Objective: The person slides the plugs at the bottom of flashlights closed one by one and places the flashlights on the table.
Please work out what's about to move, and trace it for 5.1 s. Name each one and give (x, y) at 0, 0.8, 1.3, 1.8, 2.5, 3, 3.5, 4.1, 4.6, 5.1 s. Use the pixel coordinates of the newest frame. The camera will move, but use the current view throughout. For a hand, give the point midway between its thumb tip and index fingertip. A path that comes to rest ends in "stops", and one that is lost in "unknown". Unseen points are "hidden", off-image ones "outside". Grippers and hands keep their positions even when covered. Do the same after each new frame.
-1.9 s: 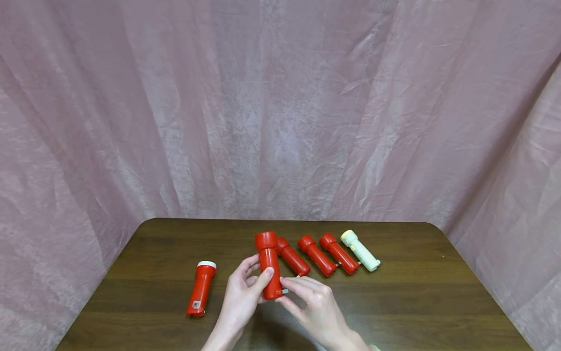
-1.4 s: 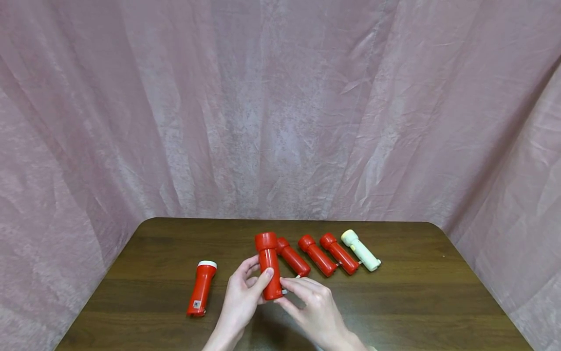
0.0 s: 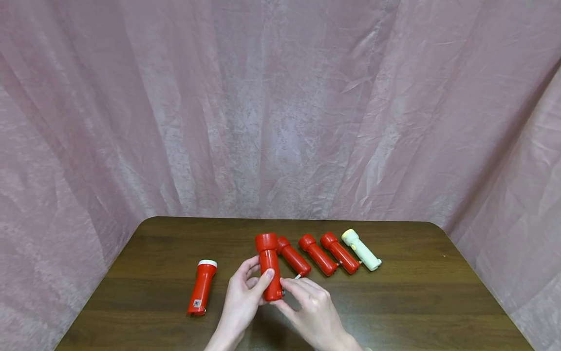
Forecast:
red flashlight: (269, 266) (268, 267) (266, 272) (264, 278) (253, 283) (244, 286) (239, 287) stops
left hand: (267, 262) (266, 264) (263, 267) (261, 272) (251, 277) (241, 281) (237, 281) stops
right hand: (271, 290) (270, 292) (266, 295) (265, 297) (254, 303) (245, 310) (242, 313) stops

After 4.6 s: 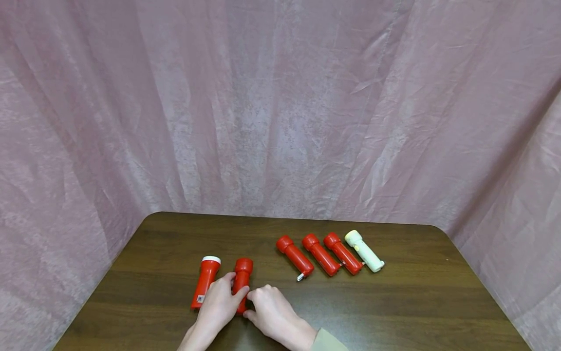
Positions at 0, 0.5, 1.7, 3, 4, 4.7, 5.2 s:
left hand: (240, 280) (238, 279) (232, 278) (236, 270) (255, 265) (274, 267) (285, 260)
right hand: (246, 312) (244, 311) (239, 305) (246, 304) (282, 298) (304, 295) (310, 293)

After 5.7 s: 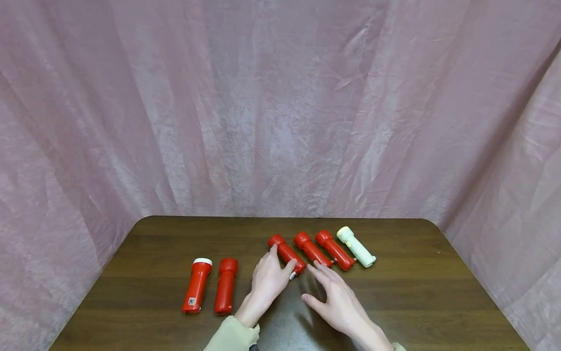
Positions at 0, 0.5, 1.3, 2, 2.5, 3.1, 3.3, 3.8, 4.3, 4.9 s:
left hand: (283, 252) (284, 248) (280, 249) (276, 252) (275, 249) (276, 244) (276, 241) (273, 241) (272, 244) (275, 246)
right hand: (302, 279) (304, 278) (300, 281) (292, 277) (290, 274) stops

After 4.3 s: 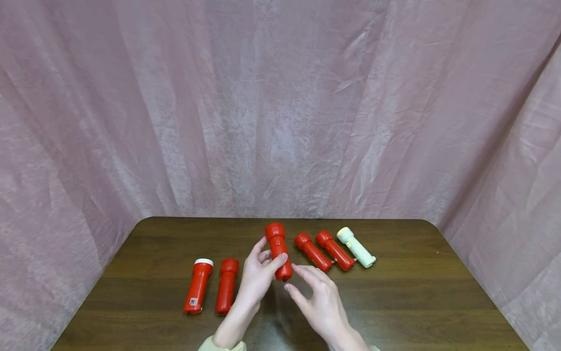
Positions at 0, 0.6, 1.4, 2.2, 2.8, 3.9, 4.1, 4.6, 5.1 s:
red flashlight: (279, 252) (281, 253) (283, 259) (286, 263) stops
left hand: (273, 245) (277, 246) (284, 254) (284, 258) stops
right hand: (286, 274) (288, 274) (288, 281) (289, 283) stops

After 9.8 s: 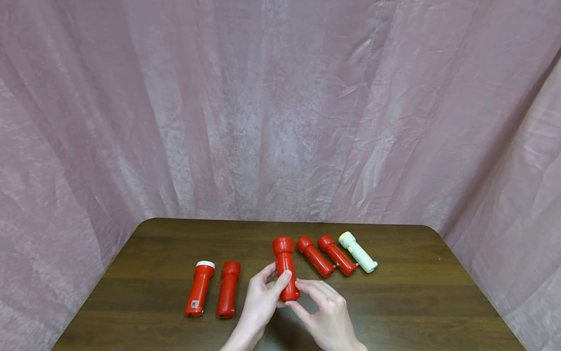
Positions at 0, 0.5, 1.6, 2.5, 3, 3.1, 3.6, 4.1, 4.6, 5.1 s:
red flashlight: (286, 268) (283, 270) (282, 277) (268, 284) (268, 290) (268, 290) (266, 292) (264, 290) (260, 288) (259, 289)
left hand: (284, 266) (281, 266) (279, 272) (267, 278) (267, 284) (267, 284) (266, 289) (263, 291) (260, 288) (259, 287)
right hand: (286, 291) (285, 292) (282, 296) (267, 300) (267, 307) (267, 307) (267, 313) stops

